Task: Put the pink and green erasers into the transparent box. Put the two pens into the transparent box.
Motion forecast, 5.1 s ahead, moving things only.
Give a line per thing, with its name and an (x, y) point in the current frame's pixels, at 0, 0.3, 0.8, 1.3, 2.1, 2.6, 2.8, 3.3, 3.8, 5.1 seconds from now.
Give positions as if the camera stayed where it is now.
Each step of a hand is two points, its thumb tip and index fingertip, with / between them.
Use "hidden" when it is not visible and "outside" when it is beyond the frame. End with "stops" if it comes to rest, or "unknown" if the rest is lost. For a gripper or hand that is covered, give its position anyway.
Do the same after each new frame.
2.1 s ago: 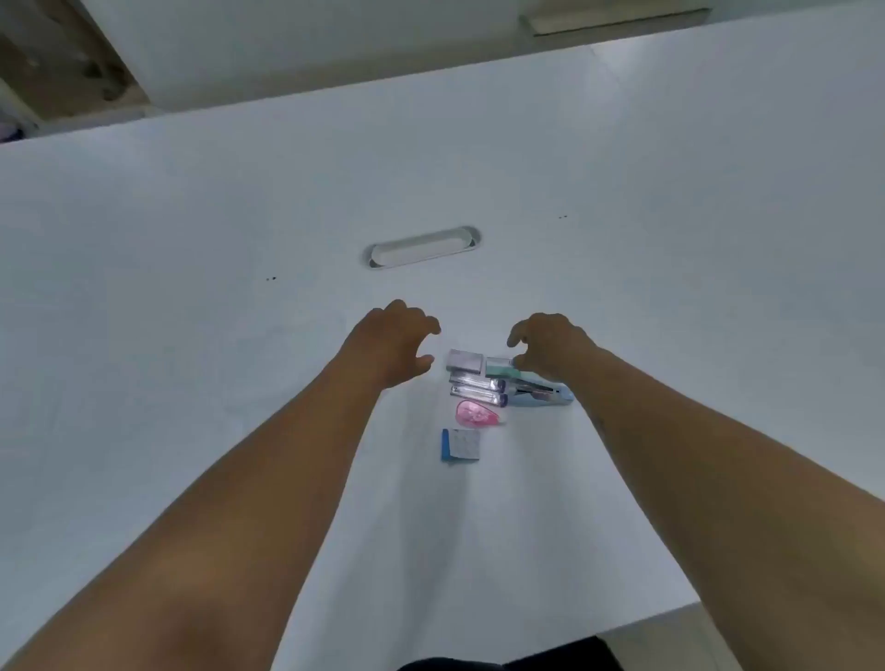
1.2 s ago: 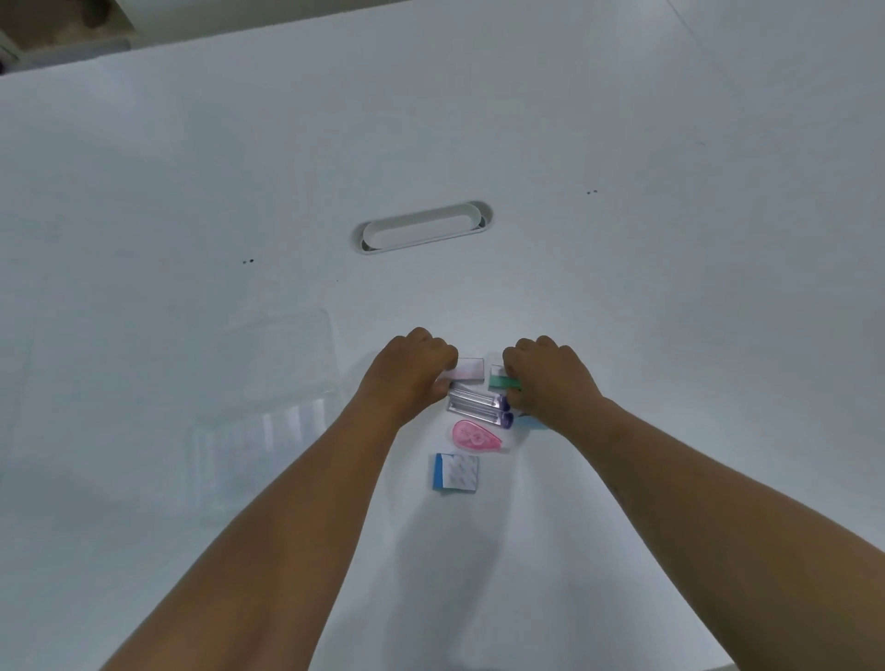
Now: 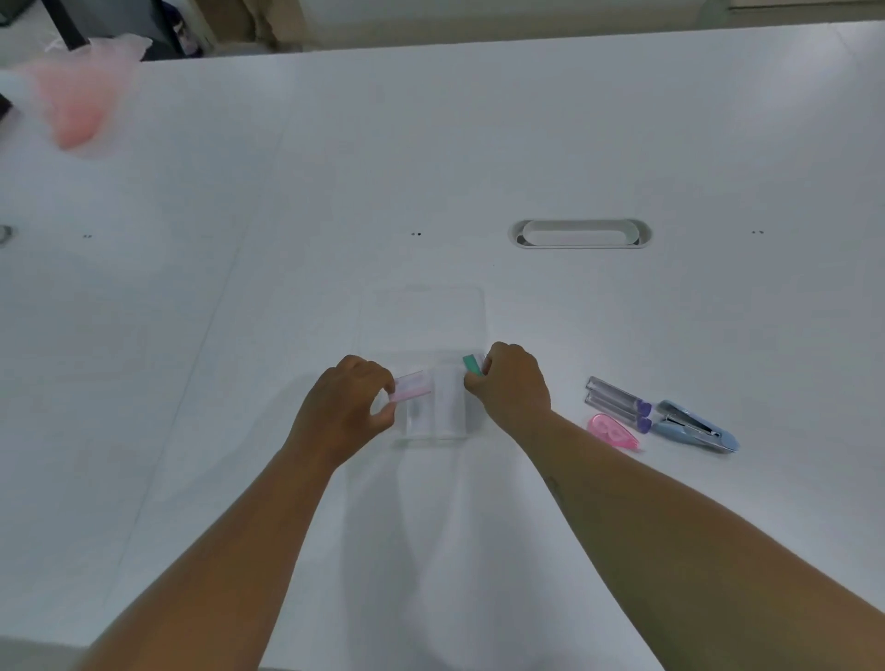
pink eraser: (411, 386) (414, 391) (478, 401) (581, 343) stops
green eraser: (473, 365) (473, 383) (538, 339) stops
short pen with purple cap: (618, 394) (618, 394) (618, 394) (619, 394) (621, 395) (652, 392) (666, 384) (562, 354) (558, 366) (558, 366)
short pen with purple cap: (617, 410) (617, 410) (617, 410) (617, 410) (617, 410) (628, 414) (629, 401) (490, 345) (507, 342) (560, 372)
transparent box with hinged lid: (422, 380) (422, 380) (422, 380) (437, 381) (497, 366) (502, 364) (502, 364) (502, 364) (502, 364) (541, 400)
left hand: (388, 407)/(387, 397) (402, 417)/(394, 405) (484, 428)/(472, 430) (518, 416)/(487, 403) (590, 403)/(583, 379) (611, 403)/(606, 397) (611, 400)/(607, 391) (469, 357)/(466, 347) (487, 347)/(485, 337) (537, 382)/(528, 325)
right hand: (474, 375)/(490, 374) (493, 373)/(495, 377) (517, 356)/(519, 367) (595, 356)/(597, 370) (649, 402)/(646, 402) (680, 414)/(689, 413) (687, 401)/(693, 402) (575, 374)/(580, 368) (569, 362)/(589, 349) (630, 444)/(626, 421)

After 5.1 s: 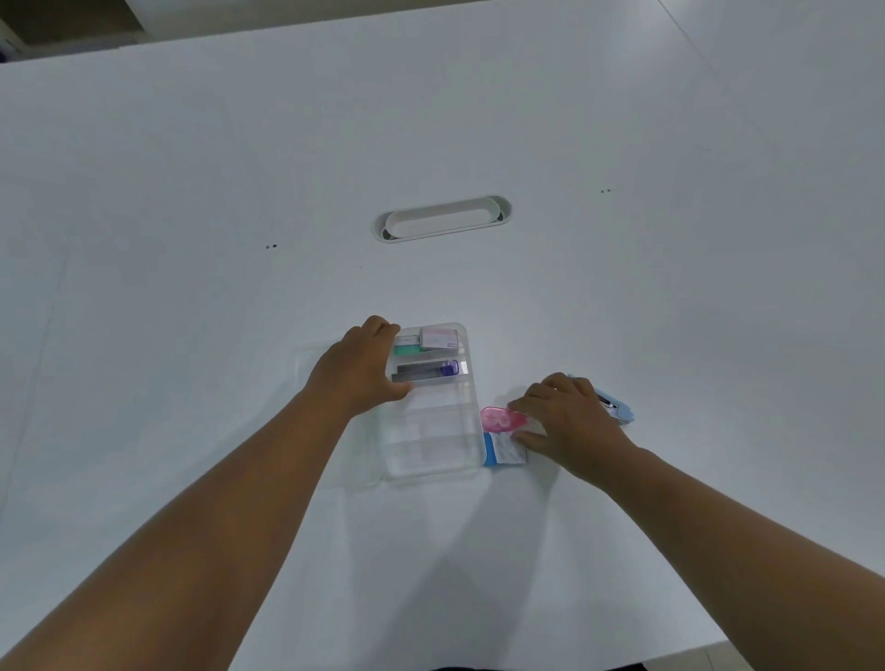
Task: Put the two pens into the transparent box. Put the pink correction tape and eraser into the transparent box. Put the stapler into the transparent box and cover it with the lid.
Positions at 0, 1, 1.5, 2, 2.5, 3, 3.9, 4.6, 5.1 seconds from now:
pink correction tape: (502, 418) (582, 379) (430, 392) (444, 405) stops
blue and white eraser: (505, 448) (520, 433) (389, 414) (435, 421) (445, 420) (423, 412) stops
light blue stapler: (611, 405) (611, 405) (611, 405) (611, 405) (587, 402) (481, 426) (410, 460) (389, 433) (389, 433)
transparent box with hinged lid: (415, 405) (410, 406) (410, 406) (410, 406) (410, 406) (410, 406) (411, 397) (440, 412) (444, 395)
left hand: (415, 384)/(398, 326) (507, 449)/(496, 433) (380, 433)/(371, 419) (437, 440)/(424, 419) (435, 442)/(431, 423) (379, 433)/(360, 392) (372, 425)/(334, 389) (399, 370)/(393, 331) (438, 383)/(374, 354)
right hand: (511, 426)/(508, 403) (575, 388)/(582, 381) (432, 396)/(441, 386) (513, 385)/(518, 370) (577, 412)/(577, 380) (472, 428)/(462, 395) (447, 488)/(437, 439) (480, 398)/(472, 344) (485, 390)/(482, 341)

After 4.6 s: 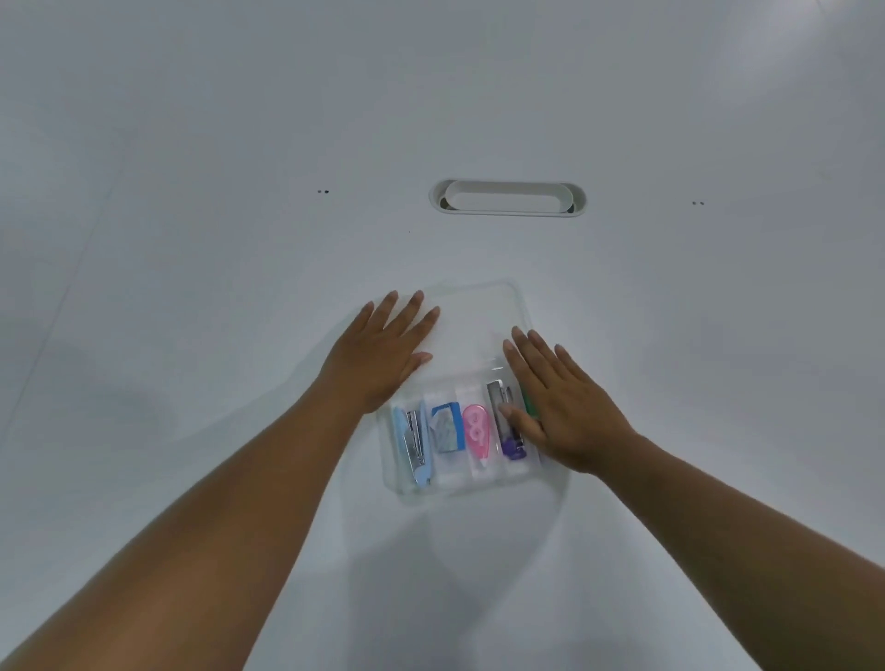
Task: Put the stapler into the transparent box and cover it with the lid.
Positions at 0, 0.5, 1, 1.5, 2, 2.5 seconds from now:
transparent box with hinged lid: (460, 408) (469, 391) (470, 384) (466, 384) (465, 414) (478, 385)
left hand: (426, 351)/(429, 308) (465, 375)/(404, 328) (437, 336)/(380, 302) (382, 273)/(398, 280) (424, 399)/(421, 376) (433, 431)/(437, 402)
right hand: (506, 401)/(510, 342) (513, 395)/(522, 341) (526, 340)/(553, 312) (562, 292)/(551, 300) (528, 394)/(523, 371) (543, 446)/(534, 393)

